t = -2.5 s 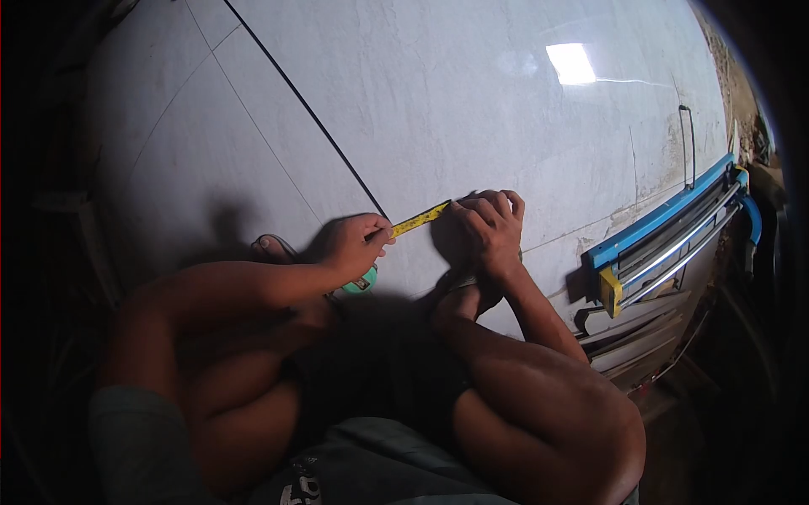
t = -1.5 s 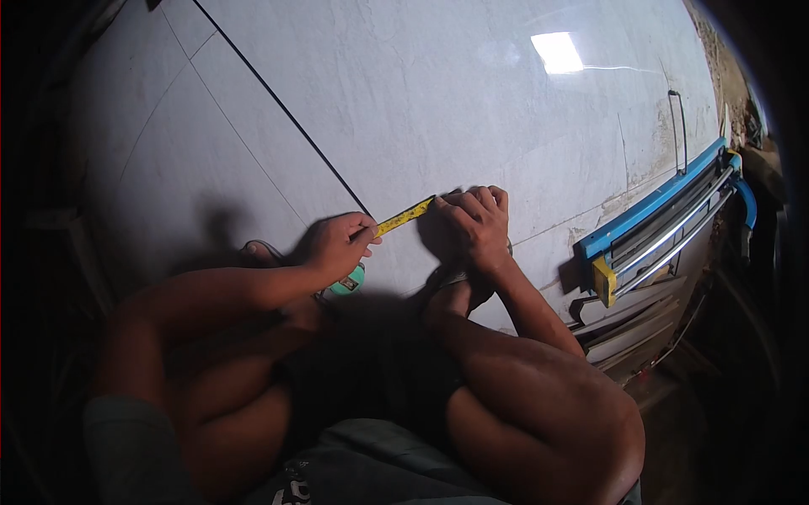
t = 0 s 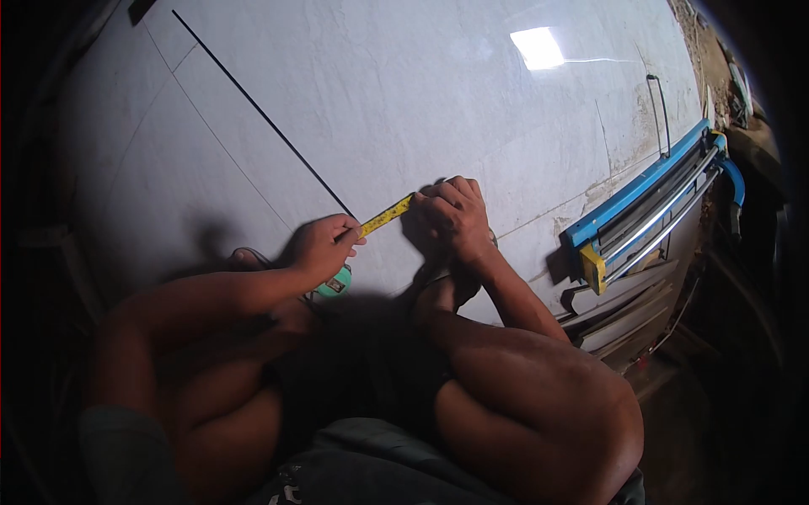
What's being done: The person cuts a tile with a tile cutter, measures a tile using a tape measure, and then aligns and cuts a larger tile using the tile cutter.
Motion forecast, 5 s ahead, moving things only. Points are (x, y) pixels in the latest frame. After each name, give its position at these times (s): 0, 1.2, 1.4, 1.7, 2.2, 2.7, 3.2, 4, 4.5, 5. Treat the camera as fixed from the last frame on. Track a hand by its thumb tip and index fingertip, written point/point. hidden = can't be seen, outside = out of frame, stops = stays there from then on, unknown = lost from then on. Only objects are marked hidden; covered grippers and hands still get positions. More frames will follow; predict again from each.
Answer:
green tape measure: (334, 282) (416, 217) (468, 184) (506, 229) (540, 275) stops
small white tile offcut: hidden hidden hidden (710, 191) (710, 191) (704, 182) (693, 244) (657, 335) hidden hidden
left hand: (358, 232)/(358, 233) (424, 194)/(428, 183) (450, 198)/(472, 142) (434, 171)/(456, 127) (585, 202)/(603, 195) (628, 182)/(638, 179) (624, 187)/(629, 180) (630, 189)/(639, 183) (517, 89)/(535, 95) (258, 108)/(230, 84)
right hand: (426, 212)/(414, 193) (420, 248)/(421, 205) (478, 215)/(487, 181) (529, 241)/(534, 229) (690, 216)/(685, 217) (697, 193)/(691, 190) (693, 185)/(690, 186) (644, 352)/(641, 350) (603, 355)/(603, 359) (599, 219)/(604, 210)

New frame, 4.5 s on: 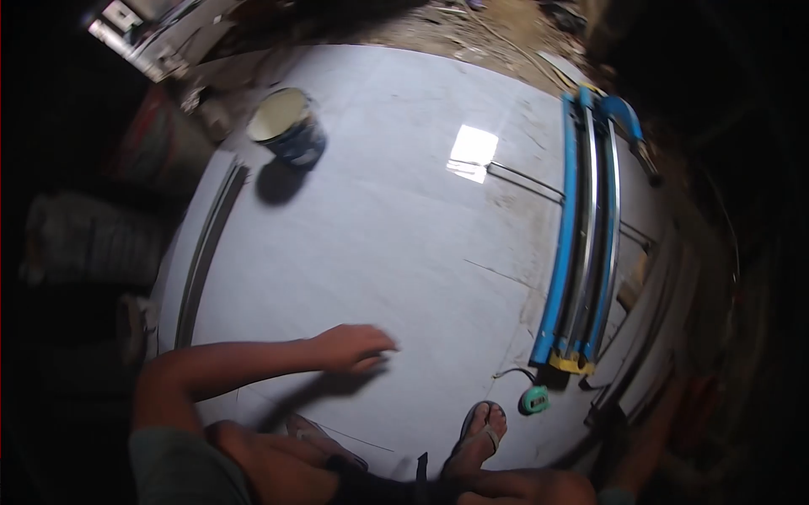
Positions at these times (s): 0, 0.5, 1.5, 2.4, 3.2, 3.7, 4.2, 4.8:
large white marble-look tile: (341, 284) (341, 284) (303, 315) (307, 333) (322, 320) (321, 323) (322, 328) (310, 325)
left hand: (378, 361)/(393, 349) (296, 413)/(273, 402) (204, 336)/(202, 343) (209, 358)/(205, 351) (241, 411)/(253, 410) (256, 414)/(284, 406) (267, 421)/(305, 409) (257, 419)/(295, 405)
right hand: (680, 364)/(684, 365) (529, 341)/(538, 321) (411, 393)/(413, 398) (417, 400)/(437, 400) (429, 385)/(439, 402) (425, 392)/(432, 413) (413, 420)/(431, 436) (358, 233)/(372, 201)

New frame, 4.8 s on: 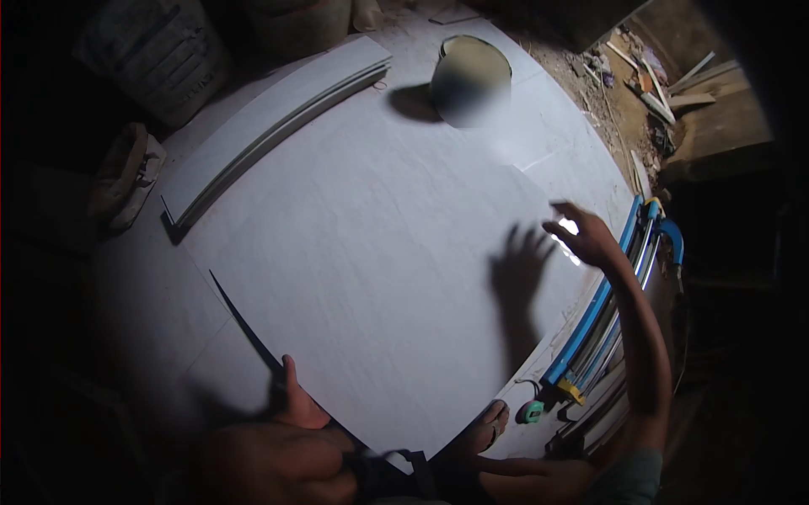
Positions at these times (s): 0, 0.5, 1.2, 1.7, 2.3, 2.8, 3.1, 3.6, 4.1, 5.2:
large white marble-look tile: (386, 268) (359, 262) (414, 250) (394, 262) (529, 229) (581, 207) (587, 219) (564, 231) (565, 227) (541, 239)
left hand: (287, 356)/(333, 351) (275, 355)/(322, 350) (311, 392)/(341, 382) (340, 403)/(362, 398) (377, 281)/(389, 288) (496, 94)/(445, 102) (517, 102)/(483, 102) (496, 108)/(475, 112) (515, 115)/(487, 126) (525, 121)/(504, 125)
right hand: (549, 224)/(554, 204) (514, 180)/(523, 190) (560, 152)/(566, 178) (504, 161)/(513, 183) (626, 228)/(618, 249) (627, 240)/(614, 252) (626, 267)/(615, 280) (604, 307)/(587, 320) (598, 316)/(583, 327) (532, 348)/(516, 359)

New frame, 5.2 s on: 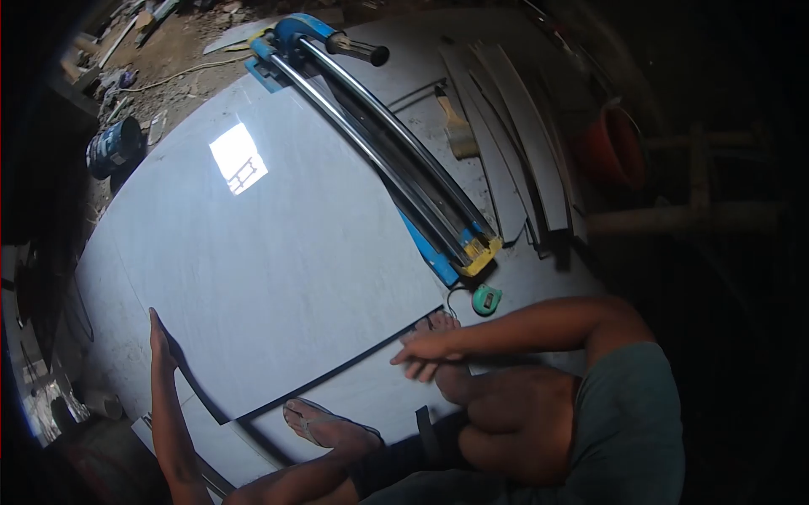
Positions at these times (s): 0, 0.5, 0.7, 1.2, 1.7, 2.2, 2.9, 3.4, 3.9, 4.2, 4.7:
large white marble-look tile: (281, 246) (289, 240) (296, 236) (308, 236) (298, 228) (306, 226) (300, 217) (311, 217) (311, 213) (308, 212) (315, 197)
blue manual tile cutter: (383, 145) (383, 145) (383, 145) (383, 145) (383, 145) (383, 145) (383, 145) (377, 131) (373, 125) (373, 120) (378, 153)
left hand: (152, 310)/(164, 313) (157, 302)/(170, 306) (156, 296)/(172, 298) (163, 299)/(177, 303) (174, 294)/(190, 297) (183, 307)/(202, 311) (197, 285)/(219, 305) (205, 291)/(223, 307) stops
right hand: (389, 357)/(400, 365) (392, 322)/(393, 324) (394, 308)/(396, 309) (396, 297)/(399, 303) (399, 279)/(405, 290) (424, 271)/(426, 279) (430, 287)/(450, 291) (348, 51)/(354, 36) (416, 100)/(413, 69) (460, 155)/(456, 114) (436, 159)/(447, 169)

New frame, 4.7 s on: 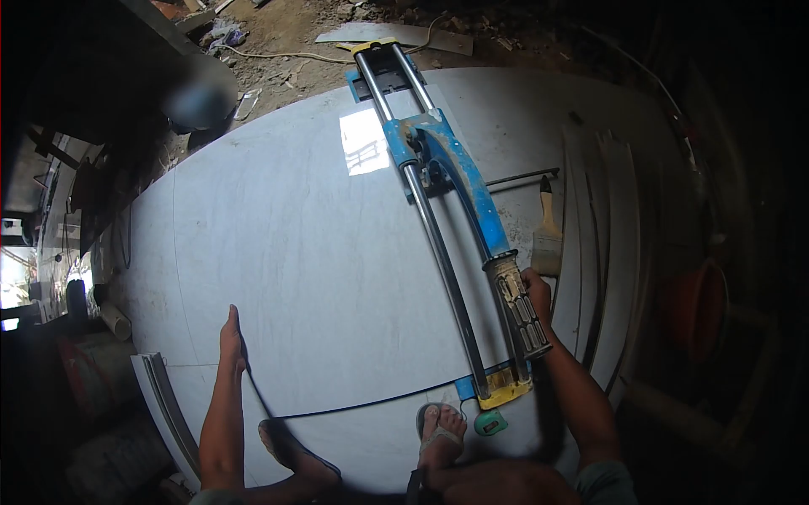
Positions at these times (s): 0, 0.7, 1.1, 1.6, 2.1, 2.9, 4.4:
large white marble-look tile: (364, 265) (363, 260) (355, 262) (365, 259) (368, 265) (390, 292) (392, 300)
left hand: (232, 305)/(246, 314) (232, 302)/(247, 315) (233, 302)/(245, 315) (234, 302)/(246, 310) (234, 300)/(248, 303) (239, 300)/(258, 300) (242, 304)/(256, 298)

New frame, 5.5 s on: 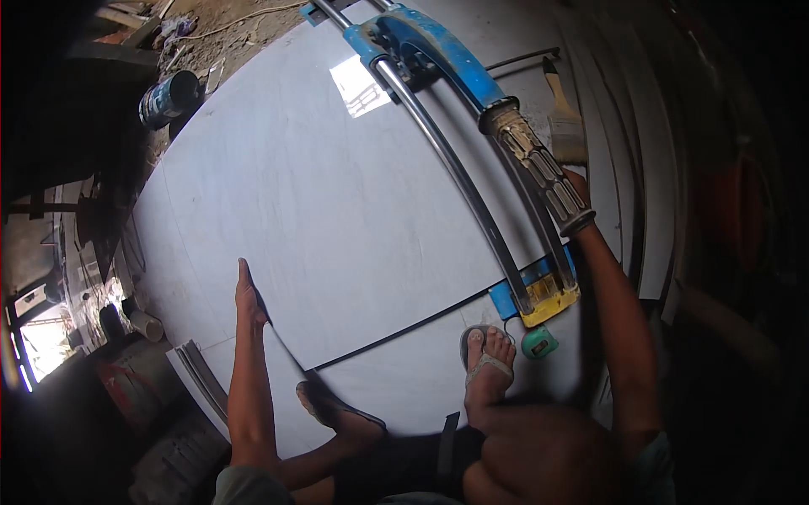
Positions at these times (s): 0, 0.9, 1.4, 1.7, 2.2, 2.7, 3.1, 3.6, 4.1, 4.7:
large white marble-look tile: (377, 205) (398, 214) (406, 214) (397, 212) (391, 212) (366, 201) (369, 203) (367, 204) (378, 211) (379, 206)
left hand: (242, 259)/(263, 259) (244, 260)/(264, 255) (243, 261)/(259, 253) (236, 256)/(255, 251) (234, 255)/(254, 250) (232, 255)/(253, 254) (233, 256)/(255, 254) (232, 256)/(254, 253) stops
right hand: (539, 167)/(543, 187) (536, 172)/(546, 187) (531, 179)/(550, 188) (525, 182)/(543, 198) (518, 187)/(541, 207) (524, 186)/(540, 204) (523, 187)/(539, 205) (524, 185)/(535, 200) (524, 186)/(539, 203) (548, 155)/(554, 158)

